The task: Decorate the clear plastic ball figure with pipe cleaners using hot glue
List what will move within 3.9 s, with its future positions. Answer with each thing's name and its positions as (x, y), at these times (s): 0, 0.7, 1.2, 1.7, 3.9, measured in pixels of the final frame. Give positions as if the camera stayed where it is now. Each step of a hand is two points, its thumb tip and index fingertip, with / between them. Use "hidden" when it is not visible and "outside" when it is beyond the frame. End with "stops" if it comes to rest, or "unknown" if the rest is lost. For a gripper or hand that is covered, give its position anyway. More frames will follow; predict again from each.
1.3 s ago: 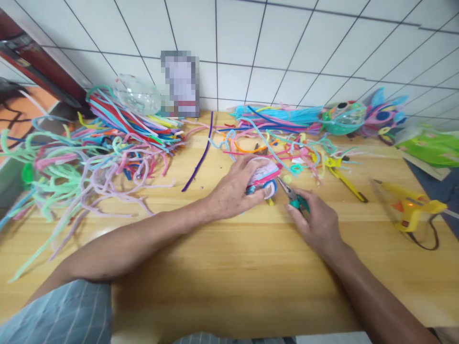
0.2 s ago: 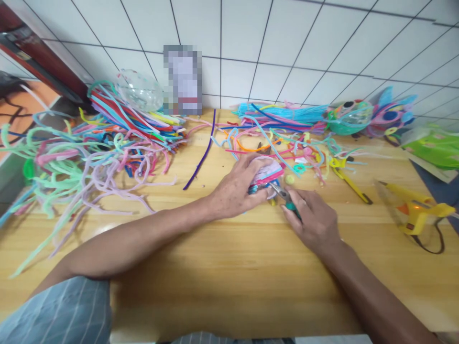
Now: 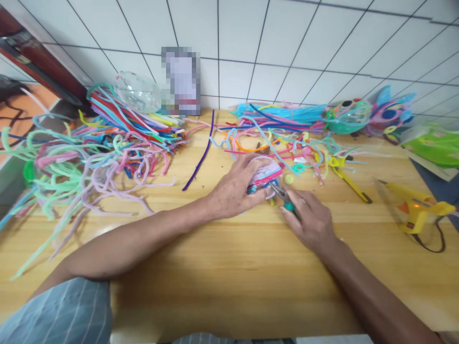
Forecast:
green-handled pliers: (286, 201) (296, 200) (332, 217) stops
yellow utility knife: (352, 183) (352, 183) (352, 183) hidden (290, 195)
right hand: (283, 206)/(285, 187) (292, 204)/(292, 188) (335, 194)/(336, 184) unknown

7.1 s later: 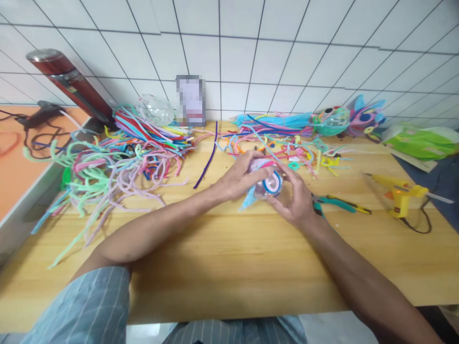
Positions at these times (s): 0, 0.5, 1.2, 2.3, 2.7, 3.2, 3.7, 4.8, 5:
clear plastic ball figure with blue ears: (265, 180) (282, 183) (286, 182) (260, 197) (261, 202) (262, 207) (263, 206) (259, 193) (263, 191)
green-handled pliers: (324, 203) (324, 203) (324, 203) (324, 203) (324, 203) (324, 203) (324, 203) (346, 184) (351, 189)
left hand: (271, 171)/(267, 162) (271, 159)/(279, 169) (276, 169)/(264, 177) (258, 186)/(249, 186) (255, 178)/(244, 191) (260, 184)/(250, 195) (258, 190)/(251, 193) (266, 214)/(254, 183) (266, 213)/(254, 180)
right hand: (267, 198)/(282, 166) (278, 195)/(295, 170) (280, 188)/(296, 166) (275, 179)/(276, 184) (275, 184)/(276, 186) (277, 188)/(279, 191) (277, 188)/(277, 188) (346, 189)/(350, 180) (325, 188)/(330, 173)

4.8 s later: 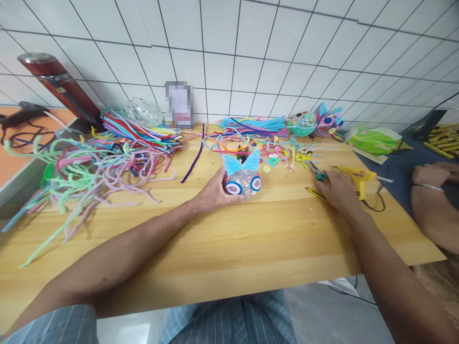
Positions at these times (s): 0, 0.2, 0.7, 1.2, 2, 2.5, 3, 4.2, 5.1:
clear plastic ball figure with blue ears: (242, 182) (246, 180) (248, 180) (246, 185) (246, 186) (249, 186) (228, 155) (229, 151) (246, 161)
left hand: (248, 198)/(238, 173) (248, 198)/(238, 171) (242, 186)/(239, 166) (232, 161)/(227, 172) (240, 176)/(234, 177) (248, 206)/(239, 172) (239, 176)/(222, 148) (235, 162)/(225, 143) (251, 177)/(239, 156)
right hand: (319, 179)/(322, 172) (299, 176)/(303, 164) (245, 191)/(250, 172) (242, 196)/(251, 177) (263, 168)/(264, 169) (253, 200)/(252, 176) (251, 182)/(251, 171) (264, 160)/(264, 169) (264, 177)/(261, 176)

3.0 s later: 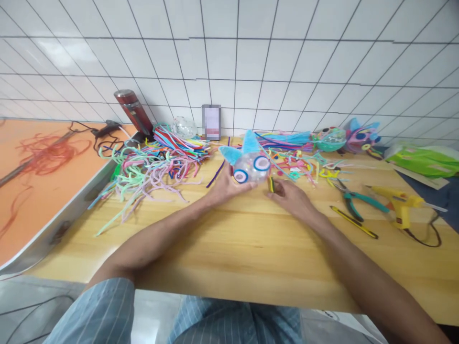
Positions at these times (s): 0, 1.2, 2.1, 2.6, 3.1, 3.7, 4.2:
clear plastic ball figure with blue ears: (250, 167) (250, 164) (266, 174) (268, 177) stops
left hand: (258, 187)/(245, 160) (255, 174)/(247, 156) (270, 189)/(259, 168) (267, 190)/(264, 162) (268, 193)/(261, 168) (268, 196)/(260, 167) (268, 196)/(261, 166)
right hand: (269, 193)/(270, 183) (284, 173)/(283, 182) (283, 190)/(280, 189) (272, 188)/(275, 172) (270, 190)/(281, 167) stops

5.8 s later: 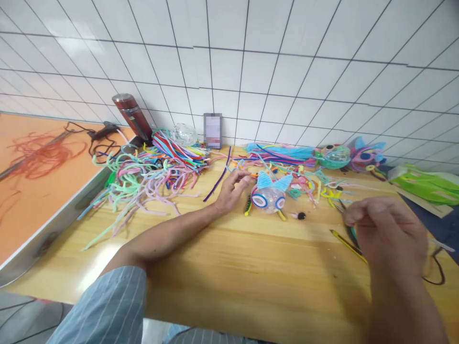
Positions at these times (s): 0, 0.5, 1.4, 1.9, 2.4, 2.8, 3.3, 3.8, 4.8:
light blue pipe cleaner: hidden hidden (266, 165) (266, 165) (266, 165) (303, 174) (334, 181) (327, 207) (368, 247)
left hand: (250, 178)/(251, 179) (290, 255)/(278, 260) (286, 266)/(281, 274) (287, 268)/(281, 274) (289, 273)/(284, 275) (289, 277)/(285, 277) (289, 268)/(285, 268) (283, 253)/(278, 265) (279, 262)/(267, 263)

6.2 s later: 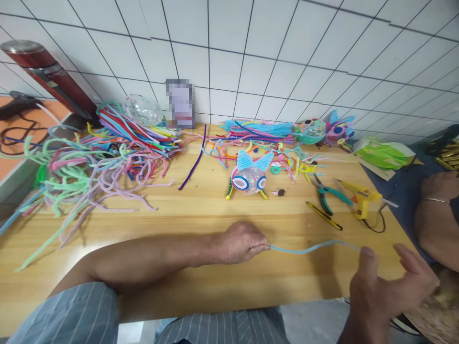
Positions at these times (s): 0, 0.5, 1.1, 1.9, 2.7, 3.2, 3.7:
light blue pipe cleaner: (321, 246) (321, 263) (318, 252) (296, 236) (314, 227) (331, 224) (303, 155)
left hand: (269, 248)/(263, 250) (269, 243)/(259, 247) (267, 236)/(262, 238) (269, 225)/(260, 239) (265, 212)/(261, 224) (269, 216)/(260, 224) (270, 222)/(257, 236)
right hand: (358, 243)/(385, 245) (277, 246)/(272, 246) (280, 237)/(275, 238) (304, 234)/(305, 232) (334, 229)/(336, 228) (373, 253)/(368, 252) (308, 156)/(308, 153)

